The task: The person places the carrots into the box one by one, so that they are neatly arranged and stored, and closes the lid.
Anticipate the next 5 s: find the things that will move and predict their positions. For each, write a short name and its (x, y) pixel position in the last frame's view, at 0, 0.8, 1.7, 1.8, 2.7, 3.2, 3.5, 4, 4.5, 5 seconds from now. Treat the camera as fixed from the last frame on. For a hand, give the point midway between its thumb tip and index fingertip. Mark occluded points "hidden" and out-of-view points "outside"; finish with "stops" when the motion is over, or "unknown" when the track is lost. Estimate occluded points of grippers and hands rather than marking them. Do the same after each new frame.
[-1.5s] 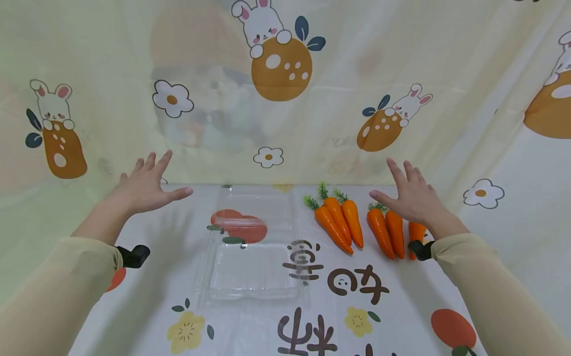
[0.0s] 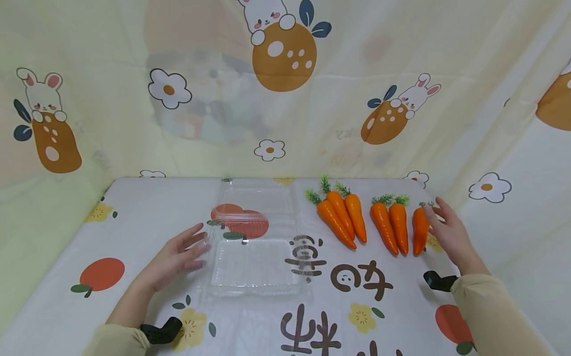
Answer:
orange toy carrot with green top: (420, 228) (418, 227) (421, 228) (422, 228) (428, 217) (407, 205) (391, 200) (357, 205) (327, 219) (290, 236)
right hand: (434, 201) (427, 217) (432, 220) (434, 220) (437, 205) (416, 193) (399, 190) (363, 198) (334, 213) (297, 231)

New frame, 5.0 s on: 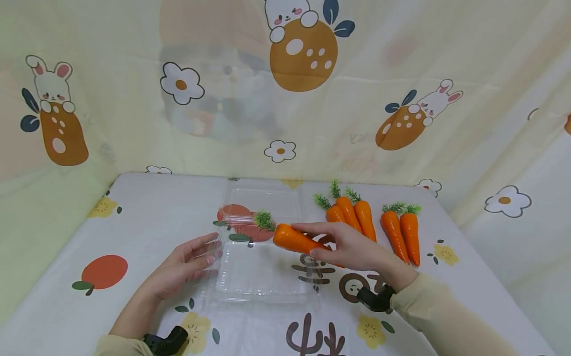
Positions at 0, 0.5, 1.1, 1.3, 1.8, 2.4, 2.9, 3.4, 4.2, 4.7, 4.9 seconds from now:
orange toy carrot with green top: (302, 243) (272, 257) (265, 275) (264, 281) (263, 287) stops
right hand: (309, 238) (281, 250) (272, 270) (271, 274) (269, 281) (276, 276) (297, 253) (344, 227) (418, 198) (442, 200) (442, 204)

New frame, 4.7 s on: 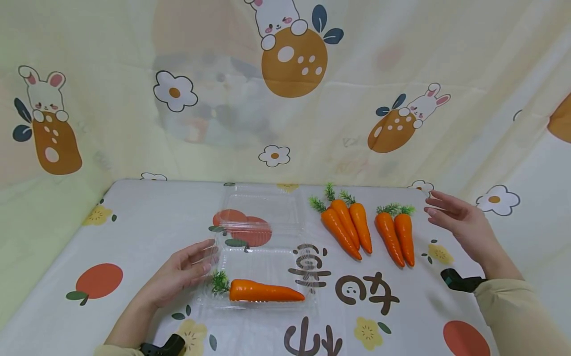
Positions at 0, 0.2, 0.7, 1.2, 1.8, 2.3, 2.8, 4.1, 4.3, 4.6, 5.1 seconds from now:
orange toy carrot with green top: (405, 236) (405, 236) (405, 236) (405, 236) (404, 236) (405, 237) (407, 236) (417, 224) (410, 220) (395, 215) (373, 212)
right hand: (433, 200) (434, 204) (428, 216) (418, 222) (410, 226) (411, 228) (414, 229) (420, 211) (413, 207) (398, 203) (377, 202)

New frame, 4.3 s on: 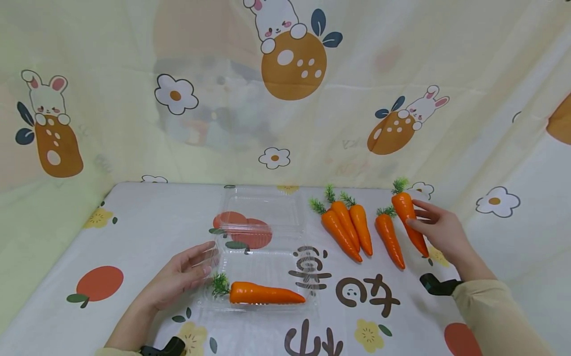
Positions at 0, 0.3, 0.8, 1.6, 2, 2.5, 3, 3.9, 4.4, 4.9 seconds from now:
orange toy carrot with green top: (410, 221) (394, 215) (373, 213) (340, 220) (323, 226) (305, 236) (279, 246) (265, 273) stops
right hand: (413, 208) (398, 204) (376, 204) (345, 215) (328, 220) (308, 230) (285, 241) (271, 266) (270, 268) (271, 271)

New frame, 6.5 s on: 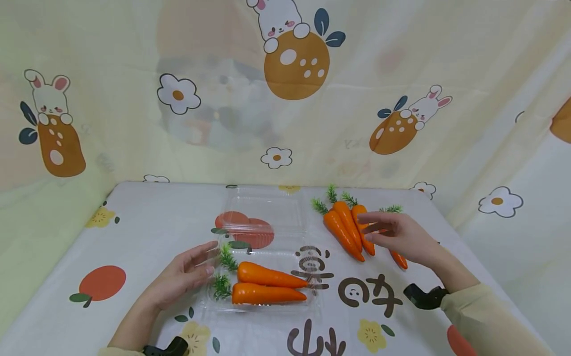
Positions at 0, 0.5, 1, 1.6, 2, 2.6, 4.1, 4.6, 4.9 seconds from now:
orange toy carrot with green top: (395, 251) (395, 251) (395, 251) (395, 251) (395, 251) (394, 239) (413, 232) (405, 221) (385, 216)
right hand: (367, 227) (408, 221) (422, 220) (408, 222) (400, 228) (396, 232) (413, 222) (401, 209) (382, 205)

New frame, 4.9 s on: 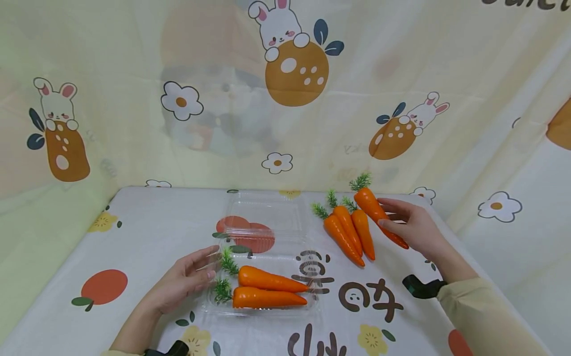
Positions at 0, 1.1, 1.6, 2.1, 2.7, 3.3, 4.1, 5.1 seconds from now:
orange toy carrot with green top: (377, 215) (296, 240) (271, 249) (263, 260) stops
right hand: (382, 209) (304, 236) (281, 244) (273, 255) (276, 255) (276, 256) (298, 246) (366, 218)

